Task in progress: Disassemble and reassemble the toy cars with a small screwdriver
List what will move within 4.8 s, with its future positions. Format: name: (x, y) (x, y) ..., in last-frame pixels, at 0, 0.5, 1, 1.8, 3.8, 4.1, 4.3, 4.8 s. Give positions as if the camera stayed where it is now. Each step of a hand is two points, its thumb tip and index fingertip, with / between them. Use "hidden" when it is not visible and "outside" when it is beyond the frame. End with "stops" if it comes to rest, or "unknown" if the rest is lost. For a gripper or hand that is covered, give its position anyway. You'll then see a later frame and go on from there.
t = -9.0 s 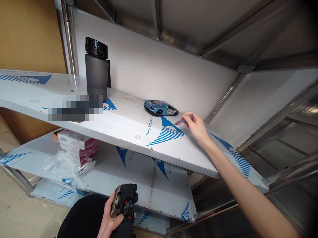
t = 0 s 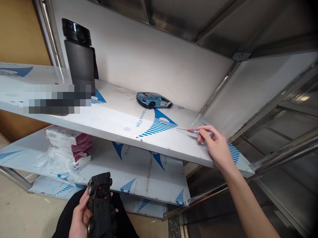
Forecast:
dark military toy truck: (101, 208) (103, 207) (103, 207) (96, 234) hidden outside outside (94, 237)
small purple and red screwdriver: (197, 132) (195, 133) (195, 133) (168, 216) hidden hidden outside outside
left hand: (99, 194)/(101, 186) (97, 194)/(98, 187) (96, 194)/(93, 187) (85, 207)/(98, 207) unknown
right hand: (200, 130)/(196, 131) (198, 129)/(194, 131) (198, 130)/(194, 132) (175, 208)/(170, 212) unknown

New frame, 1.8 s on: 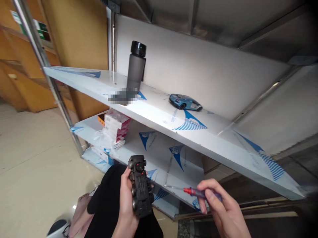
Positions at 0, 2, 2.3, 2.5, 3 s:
small purple and red screwdriver: (196, 192) hidden hidden (167, 228) (164, 226)

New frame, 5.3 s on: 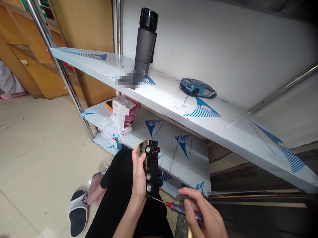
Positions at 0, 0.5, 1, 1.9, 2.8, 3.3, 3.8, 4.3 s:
small purple and red screwdriver: (178, 208) (177, 206) (178, 206) (177, 205) (175, 205) (176, 201) (177, 204) (182, 200)
right hand: (185, 201)/(177, 196) (183, 200)/(178, 193) (185, 201)/(179, 194) (186, 202)/(182, 204) (182, 205)/(177, 201) (186, 196)/(179, 199) (181, 197)/(177, 201) (189, 189)/(183, 198)

